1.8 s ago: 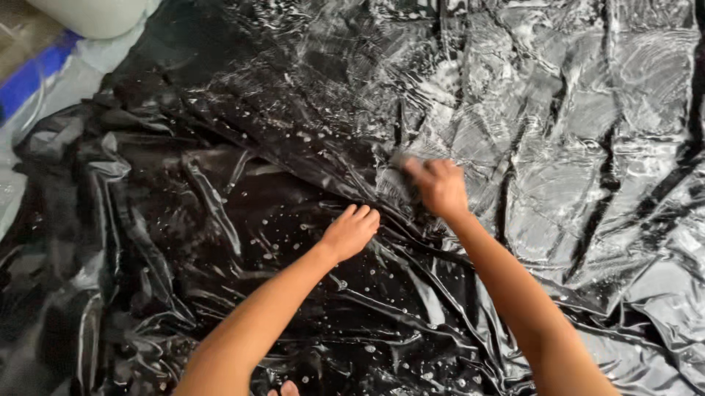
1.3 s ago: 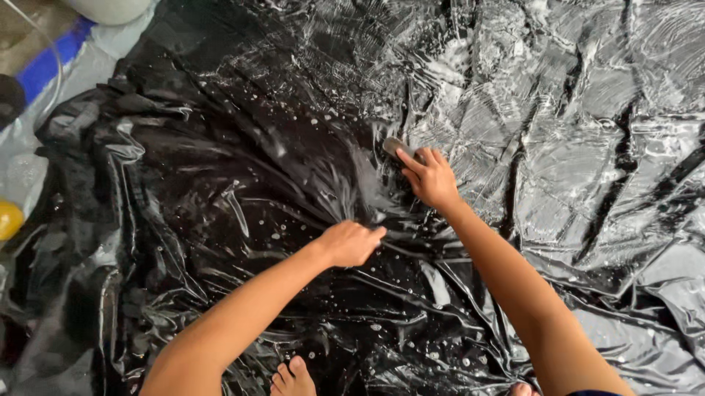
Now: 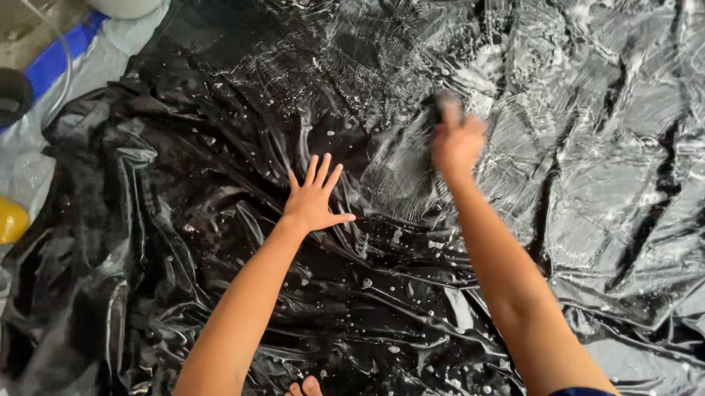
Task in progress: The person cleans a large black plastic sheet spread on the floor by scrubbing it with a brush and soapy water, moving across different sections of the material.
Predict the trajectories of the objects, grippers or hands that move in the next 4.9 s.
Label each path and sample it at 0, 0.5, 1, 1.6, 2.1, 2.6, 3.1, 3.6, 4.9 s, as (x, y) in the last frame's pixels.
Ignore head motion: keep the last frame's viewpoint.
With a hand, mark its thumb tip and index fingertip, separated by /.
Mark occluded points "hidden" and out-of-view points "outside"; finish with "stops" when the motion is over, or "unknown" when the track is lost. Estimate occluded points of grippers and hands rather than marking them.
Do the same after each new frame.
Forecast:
scrub brush: (444, 116) (405, 120) (349, 151) (389, 177) (402, 109) (365, 94) (346, 115) (356, 135) (282, 132)
left hand: (356, 226)/(342, 173) (333, 244)/(319, 182) (325, 264)/(312, 191) (328, 264)/(306, 189) (327, 266)/(306, 191) (310, 215)/(292, 167) (312, 217)/(288, 158) (302, 221)/(290, 156) (280, 209)/(290, 167)
right hand: (419, 137)/(415, 117) (404, 126)/(405, 105) (361, 152)/(356, 133) (388, 200)/(378, 189) (408, 118)/(402, 102) (363, 118)/(361, 92) (347, 126)/(338, 107) (359, 163)/(349, 131) (286, 135)/(267, 124)

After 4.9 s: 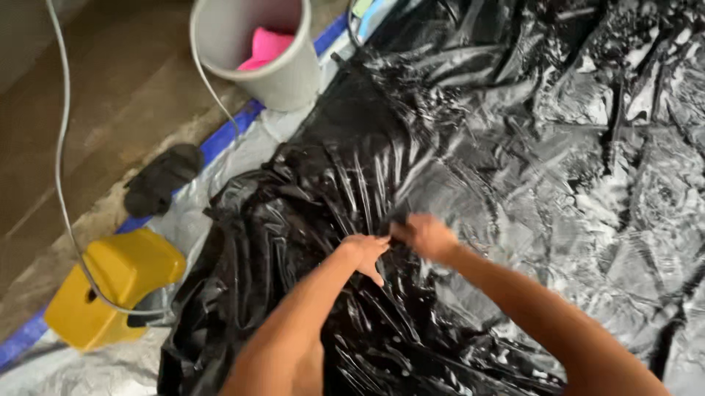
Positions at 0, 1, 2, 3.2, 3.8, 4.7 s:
scrub brush: (401, 231) (376, 191) (409, 110) (321, 103) (310, 117) (359, 139)
left hand: (390, 300)/(395, 251) (350, 242)/(336, 210) (337, 208)/(327, 169) (332, 215)/(323, 166) (329, 211)/(318, 172) (310, 217)/(290, 180)
right hand: (404, 235)/(389, 222) (383, 192)/(375, 181) (405, 128)/(406, 106) (325, 114)/(314, 105) (310, 132)/(302, 117) (360, 158)/(354, 139)

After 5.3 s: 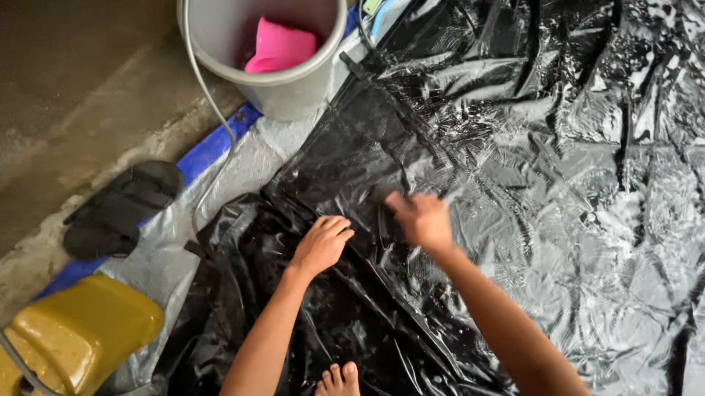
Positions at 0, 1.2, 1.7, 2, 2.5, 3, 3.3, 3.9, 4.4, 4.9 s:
scrub brush: (391, 201) (431, 188) (324, 193) (333, 185) (331, 178) (308, 196) (320, 195) (328, 182) (329, 183) (285, 234)
large black plastic sheet: (485, 215) (485, 215) (432, 206) (415, 214) (419, 206) (406, 219) (401, 236) (402, 224) (400, 254) (396, 251)
left hand: (349, 244)/(352, 241) (358, 261)/(355, 249) (305, 234)/(296, 220) (289, 251)/(259, 244) (260, 218)/(251, 203) (252, 248)/(250, 243) (210, 271)/(202, 247) (222, 293)/(221, 281) (241, 300)/(237, 295) (212, 276)/(204, 268)
right hand: (393, 223)/(385, 209) (431, 212)/(429, 190) (332, 217)/(324, 192) (336, 208)/(332, 176) (331, 196)/(338, 172) (309, 215)/(315, 191) (319, 213)/(325, 185) (325, 203)/(334, 178) (325, 201)/(335, 178) (285, 252)/(292, 232)

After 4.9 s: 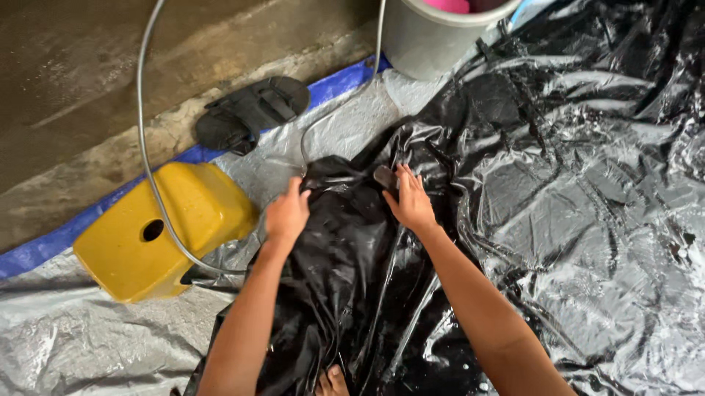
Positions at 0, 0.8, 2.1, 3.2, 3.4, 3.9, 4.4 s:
scrub brush: (388, 179) (318, 183) (440, 195) (440, 107) (379, 160) (472, 163) (492, 165)
large black plastic sheet: (501, 220) (504, 216) (501, 236) stops
left hand: (308, 199)/(301, 190) (289, 208)/(297, 206) (379, 236)/(380, 202) (364, 237)/(356, 198) (365, 237)/(356, 197) (365, 255)/(354, 194) (365, 253)/(367, 203)
right hand: (382, 196)/(395, 179) (323, 205)/(323, 175) (430, 214)/(445, 196) (438, 119)/(443, 99) (382, 175)/(390, 174) (466, 169)/(470, 154) (489, 186)/(494, 166)

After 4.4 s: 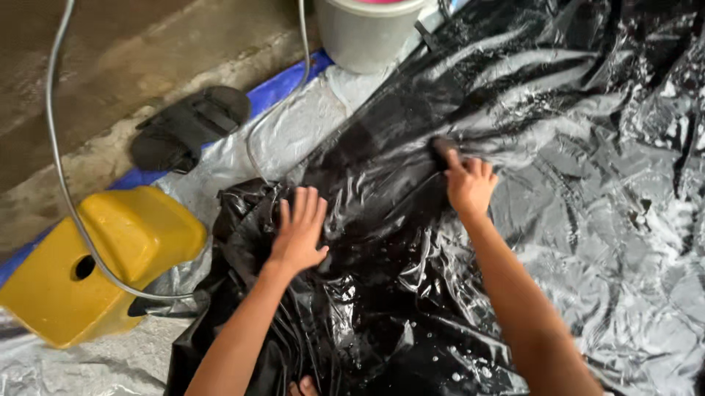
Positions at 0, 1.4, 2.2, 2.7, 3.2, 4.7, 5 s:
scrub brush: (446, 152) (451, 267) (520, 251) (542, 262) (498, 338) (529, 274) (524, 280)
left hand: (328, 257)/(324, 205) (425, 355)/(449, 317) (476, 321)/(450, 273) (480, 330)/(463, 269) (483, 361)/(473, 278) outside/(548, 337) outside/(548, 339)
right hand: (446, 174)/(448, 153) (456, 278)/(440, 267) (511, 278)/(507, 256) (538, 280)/(547, 259) (522, 366)/(500, 347) (545, 298)/(536, 277) (526, 306)/(522, 283)

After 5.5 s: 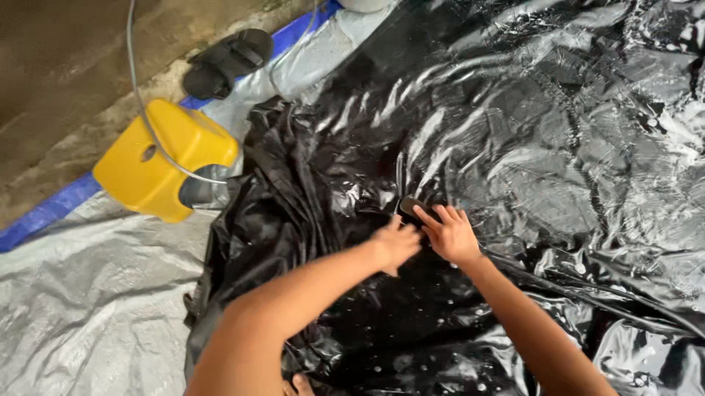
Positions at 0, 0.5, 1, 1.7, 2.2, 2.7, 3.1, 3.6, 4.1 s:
scrub brush: (415, 209) (362, 171) (306, 160) stops
large black plastic sheet: (474, 209) (474, 209) (433, 181) (388, 172) (299, 140) stops
yellow plastic stool: (161, 158) (161, 158) (161, 158) (161, 158) (161, 158) (157, 154) (162, 157) (160, 154) (146, 159)
grey hose: (154, 141) (154, 141) (154, 141) (161, 145) (137, 134) (106, 102) (119, 103) (112, 86) (111, 106)
left hand: (396, 288)/(422, 254) (332, 245)/(331, 216) (265, 194)/(267, 176) (246, 180)/(243, 173) (231, 153)/(229, 148) (179, 138)/(168, 131) (198, 135)/(172, 110) (214, 142)/(179, 111) (201, 153)/(201, 130)
right hand: (422, 231)/(412, 211) (373, 194)/(367, 171) (316, 179)/(311, 151) (284, 170)/(282, 163) (253, 154)/(251, 145) (163, 105)/(160, 101) (204, 107)/(216, 99) (167, 78)/(164, 74) (209, 143)/(206, 146)

